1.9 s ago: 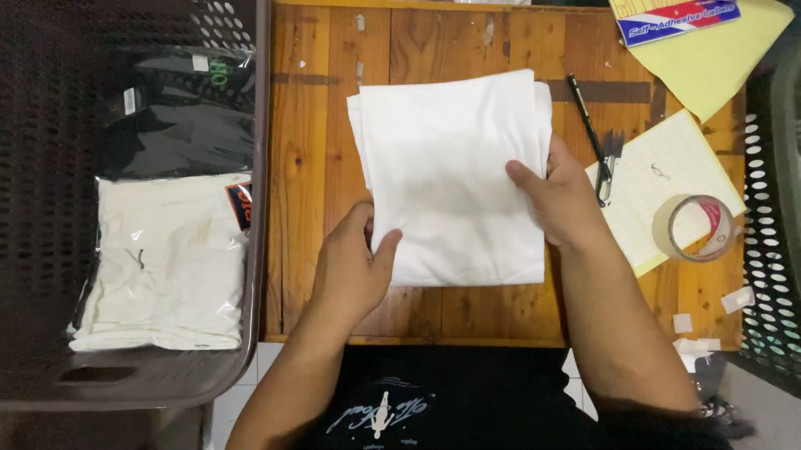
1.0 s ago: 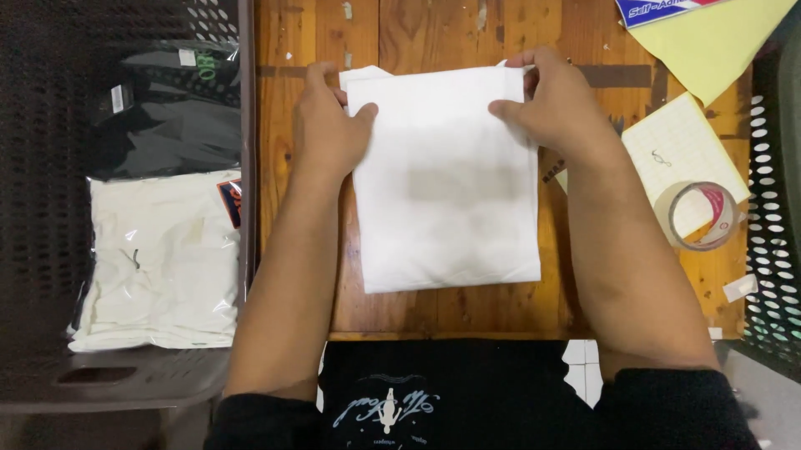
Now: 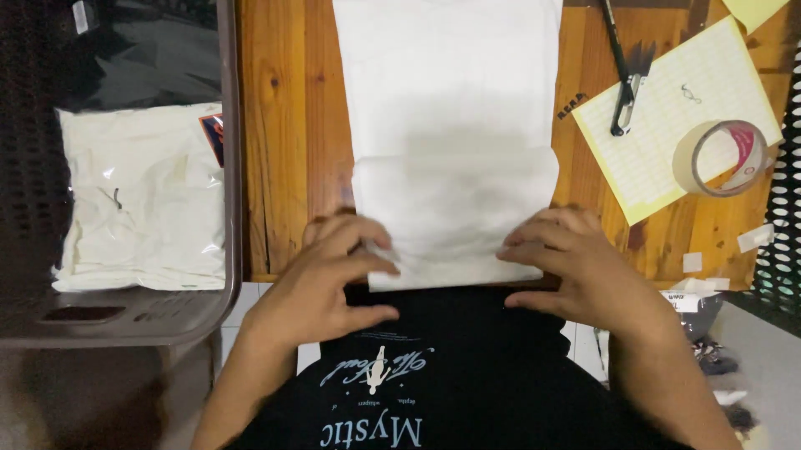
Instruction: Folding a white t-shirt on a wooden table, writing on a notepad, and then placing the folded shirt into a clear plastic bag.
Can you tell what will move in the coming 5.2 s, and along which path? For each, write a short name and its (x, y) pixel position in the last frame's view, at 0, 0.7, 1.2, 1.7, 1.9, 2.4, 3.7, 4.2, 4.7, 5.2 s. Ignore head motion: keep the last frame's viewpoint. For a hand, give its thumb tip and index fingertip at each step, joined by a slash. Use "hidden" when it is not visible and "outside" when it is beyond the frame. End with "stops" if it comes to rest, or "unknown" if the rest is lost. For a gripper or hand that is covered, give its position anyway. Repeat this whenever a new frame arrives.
white t-shirt: (451, 131) (454, 84) (453, 89) (452, 117) (453, 103) (448, 103) (450, 145) (453, 161) (450, 144) (450, 91)
left hand: (395, 322)/(399, 279) (382, 152)/(351, 107) (375, 175)/(390, 159) (390, 242)/(370, 181) (391, 209)/(376, 164) (354, 219)/(382, 182) (396, 294)/(397, 256) (428, 296)/(431, 242) (433, 244)/(449, 185) (432, 188)/(448, 125)
right hand: (508, 306)/(497, 257) (519, 144)/(551, 111) (529, 174)/(544, 101) (505, 262)/(530, 190) (509, 213)/(537, 153) (529, 195)/(549, 180) (498, 266)/(481, 240) (470, 293)/(473, 235) (472, 235)/(464, 178) (494, 172)/(500, 114)

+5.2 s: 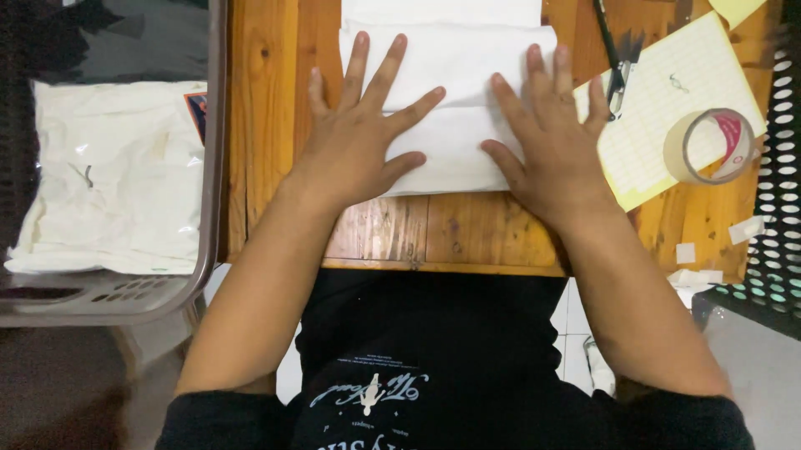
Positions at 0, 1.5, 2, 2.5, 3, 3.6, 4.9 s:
white t-shirt: (444, 63) (432, 19) stops
dark green pencil: (607, 35) (607, 35) (604, 10) (763, 102) (712, 197) (699, 200) (694, 208)
left hand: (424, 156)/(441, 90) (592, 225)/(614, 171) (589, 225)/(613, 157) (591, 226)/(613, 173) (591, 228)/(615, 185) (588, 228)/(614, 184) (585, 230)/(613, 185)
right hand: (487, 144)/(495, 78) (611, 82)/(662, 42) (626, 40)/(636, 31) (691, 123)/(691, 132) (637, 186)/(640, 182) (630, 181)/(631, 180) (625, 181)/(624, 183)

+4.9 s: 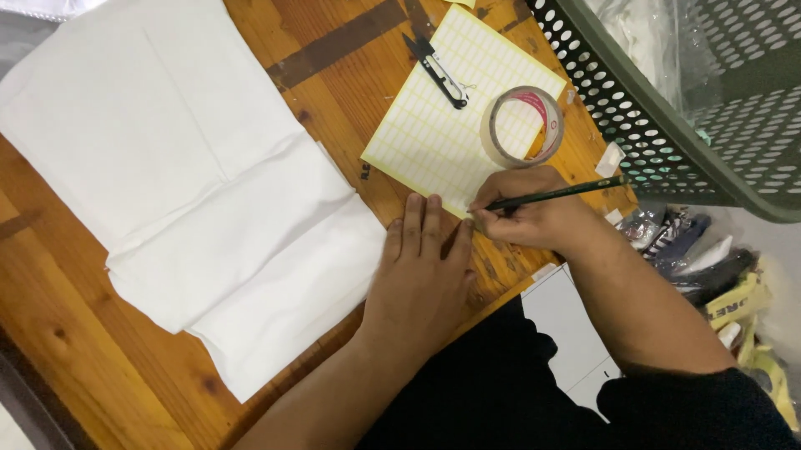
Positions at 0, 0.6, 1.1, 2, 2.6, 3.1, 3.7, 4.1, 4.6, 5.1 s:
dark green pencil: (551, 195) (554, 196) (556, 196) (555, 191) (566, 192) (557, 191) (558, 192) (576, 149) (417, 94) (428, 107)
left hand: (475, 274)/(469, 221) (475, 274)/(468, 220) (476, 273)/(472, 221) (473, 272)/(470, 220) (474, 271)/(469, 220) (472, 273)/(469, 221) (473, 272)/(470, 220) (473, 275)/(470, 222) (464, 233)/(447, 207) (452, 227)/(443, 211)
right hand: (476, 211)/(478, 211) (480, 208)/(482, 208) (480, 209)/(481, 209) (481, 204)/(486, 209) (490, 199)/(486, 200) (484, 204)/(482, 204) (481, 202)/(485, 206) (499, 185)/(498, 185) (452, 139)/(434, 91) (466, 223)/(453, 203)

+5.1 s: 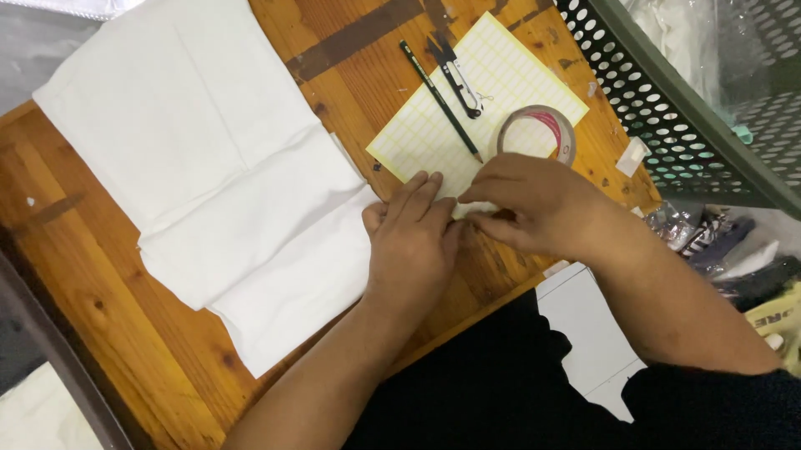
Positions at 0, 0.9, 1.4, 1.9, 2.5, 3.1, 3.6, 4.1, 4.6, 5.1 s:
white t-shirt: (219, 180) (219, 180) (219, 180) (219, 180) (219, 180) (219, 180) (248, 221) (258, 223) (257, 230) (263, 229)
small white sticker label: hidden (487, 222) (360, 292) (318, 307) (309, 313) (310, 310) (310, 310) hidden hidden hidden
yellow sheet of adhesive labels: (476, 120) (460, 130) stops
left hand: (460, 219)/(452, 203) (453, 302)/(457, 304) (294, 342)/(285, 330) (282, 345)/(276, 338) (278, 352)/(287, 324) (278, 347)/(282, 334) (265, 338)/(275, 337) (247, 343)/(247, 310) (199, 345)/(232, 336) (198, 338)/(194, 336)
right hand: (472, 215)/(460, 195) (478, 217)/(497, 227) (355, 306)/(357, 289) (324, 311)/(323, 294) (316, 312)/(324, 305) (314, 309)/(329, 290) (359, 308)/(342, 274) (349, 255)/(353, 251) (360, 243)/(353, 256) (374, 236)/(364, 245)

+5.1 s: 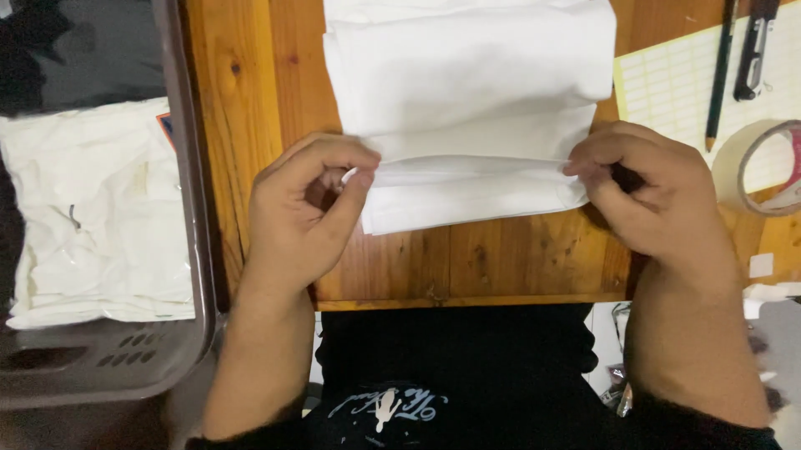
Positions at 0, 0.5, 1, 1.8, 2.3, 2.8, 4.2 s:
white t-shirt: (468, 94) (460, 85) (455, 81) (454, 83) (455, 82) (454, 83) (449, 87)
left hand: (368, 170)/(375, 166) (385, 153)/(426, 127) (471, 213)/(462, 171) (439, 159)/(457, 158) (435, 173)/(474, 177) (449, 209)/(459, 212) (567, 204)/(545, 199)
right hand: (590, 168)/(570, 171) (597, 175)/(590, 170) (588, 175)/(580, 170) (596, 173)/(575, 178) (575, 197)/(568, 175) (573, 198)/(565, 163) (575, 177)/(573, 164)

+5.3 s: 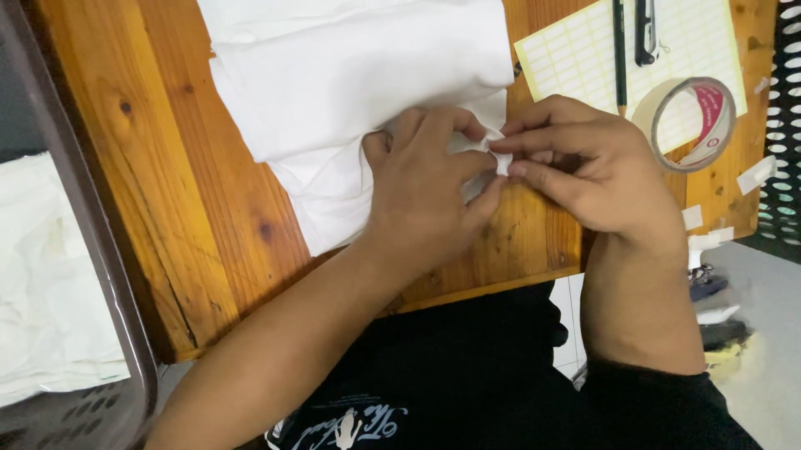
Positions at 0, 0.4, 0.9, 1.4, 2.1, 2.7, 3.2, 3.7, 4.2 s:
left hand: (500, 178)/(496, 180) (464, 167)/(461, 164) (444, 154)/(448, 151) (424, 137)/(453, 131) (455, 167)/(467, 130) (425, 166)/(456, 99) (439, 198)/(439, 153) (380, 157)/(410, 156) (388, 165)/(386, 185)
right hand: (508, 169)/(499, 146) (526, 144)/(520, 147) (526, 139)/(515, 126) (504, 146)/(506, 133) (509, 145)/(505, 125) (490, 172)/(501, 118) (502, 167)/(499, 146) (505, 167)/(492, 146) (444, 184)/(418, 175)

